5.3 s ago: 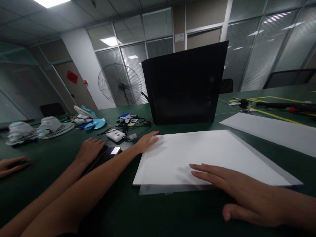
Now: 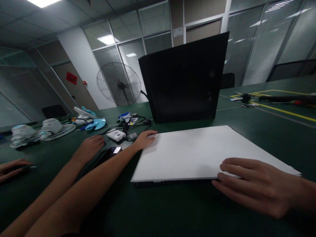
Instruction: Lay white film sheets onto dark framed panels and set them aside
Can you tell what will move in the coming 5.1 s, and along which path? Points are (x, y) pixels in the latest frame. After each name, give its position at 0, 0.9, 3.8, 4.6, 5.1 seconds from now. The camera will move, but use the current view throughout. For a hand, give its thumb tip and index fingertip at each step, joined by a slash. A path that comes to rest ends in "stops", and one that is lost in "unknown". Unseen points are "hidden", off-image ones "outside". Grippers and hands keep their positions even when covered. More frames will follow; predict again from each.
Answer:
translucent white film sheet: (195, 151) (203, 131) (279, 126) (271, 121) (265, 125)
right hand: (235, 193)/(216, 187) (250, 134)/(239, 126) (220, 151)/(209, 142) (247, 127)/(249, 129) (234, 142)/(238, 145)

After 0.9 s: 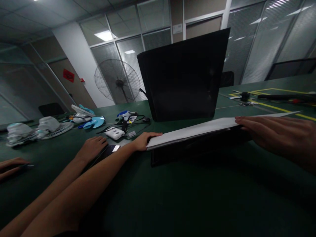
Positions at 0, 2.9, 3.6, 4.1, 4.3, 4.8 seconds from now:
translucent white film sheet: (202, 129) (278, 123) (269, 120) (264, 123) (240, 148) (212, 152)
left hand: (150, 141)/(154, 135) (156, 137)/(157, 137) (155, 137)/(158, 137) (155, 137)/(158, 135) (155, 134)/(158, 133) (159, 141)/(159, 132)
right hand: (249, 132)/(238, 124) (219, 149)/(208, 140) (246, 126)/(247, 127) (232, 140)/(237, 143) (217, 165)/(215, 165) (215, 180)/(198, 157)

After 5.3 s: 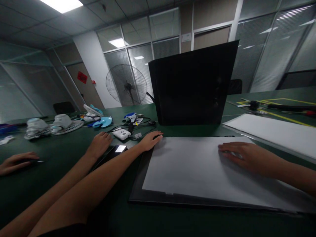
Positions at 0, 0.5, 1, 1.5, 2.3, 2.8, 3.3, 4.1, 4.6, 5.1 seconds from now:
translucent white film sheet: (207, 165) (200, 172) (200, 168) (200, 159) (199, 154) (199, 154) (199, 154) (199, 154) hidden hidden
translucent white film sheet: hidden hidden hidden hidden (301, 140) (288, 130) (286, 136) (217, 157) (214, 159) (204, 160)
left hand: (161, 137)/(163, 135) (163, 144)/(165, 137) (162, 139)/(161, 139) (160, 136)/(160, 136) (158, 137)/(160, 135) (158, 138)/(160, 135) (156, 137)/(158, 134) (158, 133)/(159, 133) (162, 140)/(163, 135) (159, 139)/(163, 136)
right hand: (225, 156)/(218, 150) (232, 197)/(207, 169) (226, 222)/(198, 198) (215, 200)/(194, 184) (238, 138)/(233, 129) (260, 135)/(262, 136) (248, 139)/(246, 139) (207, 187)/(195, 163) (206, 193)/(194, 167) (233, 142)/(225, 133)

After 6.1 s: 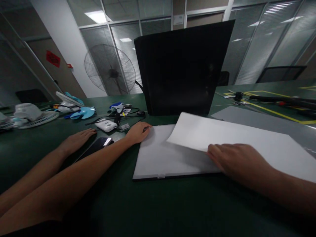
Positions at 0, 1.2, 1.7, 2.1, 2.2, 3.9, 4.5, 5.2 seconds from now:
opaque white film sheet: (237, 142) (196, 148) (187, 147) stops
clear glossy sheet: (272, 123) (272, 123) (272, 123) (272, 123) (272, 123) (271, 128) (220, 149) (195, 147)
left hand: (151, 128)/(153, 128) (153, 131)/(153, 130) (124, 133)/(128, 132) (92, 135)/(92, 138) (91, 133)/(92, 136) (98, 137)/(97, 139) (152, 128)/(153, 127) (146, 131)/(152, 125)
right hand: (219, 157)/(213, 154) (235, 129)/(246, 132) (222, 131)/(232, 133) (221, 130)/(230, 133) (223, 127)/(230, 128) (234, 122)/(234, 119) (213, 197)/(189, 163) (229, 128)/(225, 122)

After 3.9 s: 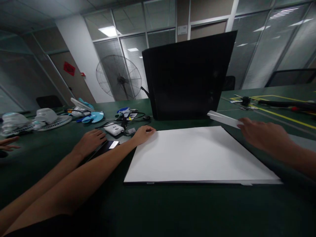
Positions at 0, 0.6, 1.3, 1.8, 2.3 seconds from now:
clear glossy sheet: (276, 135) (223, 154) (200, 153) (196, 154) (196, 154)
left hand: (107, 141)/(106, 143) (157, 133)/(158, 132) (151, 135)/(157, 130) (156, 136)/(160, 133) (156, 136)/(160, 133)
right hand: (240, 128)/(241, 125) (220, 205)/(195, 168) (236, 134)/(232, 128) (234, 138)/(228, 128) (233, 138)/(226, 128)

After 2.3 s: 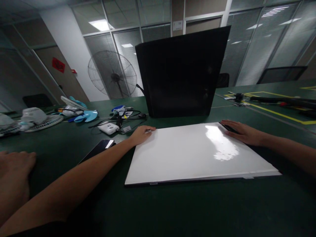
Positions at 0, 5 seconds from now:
clear glossy sheet: (190, 149) (270, 120)

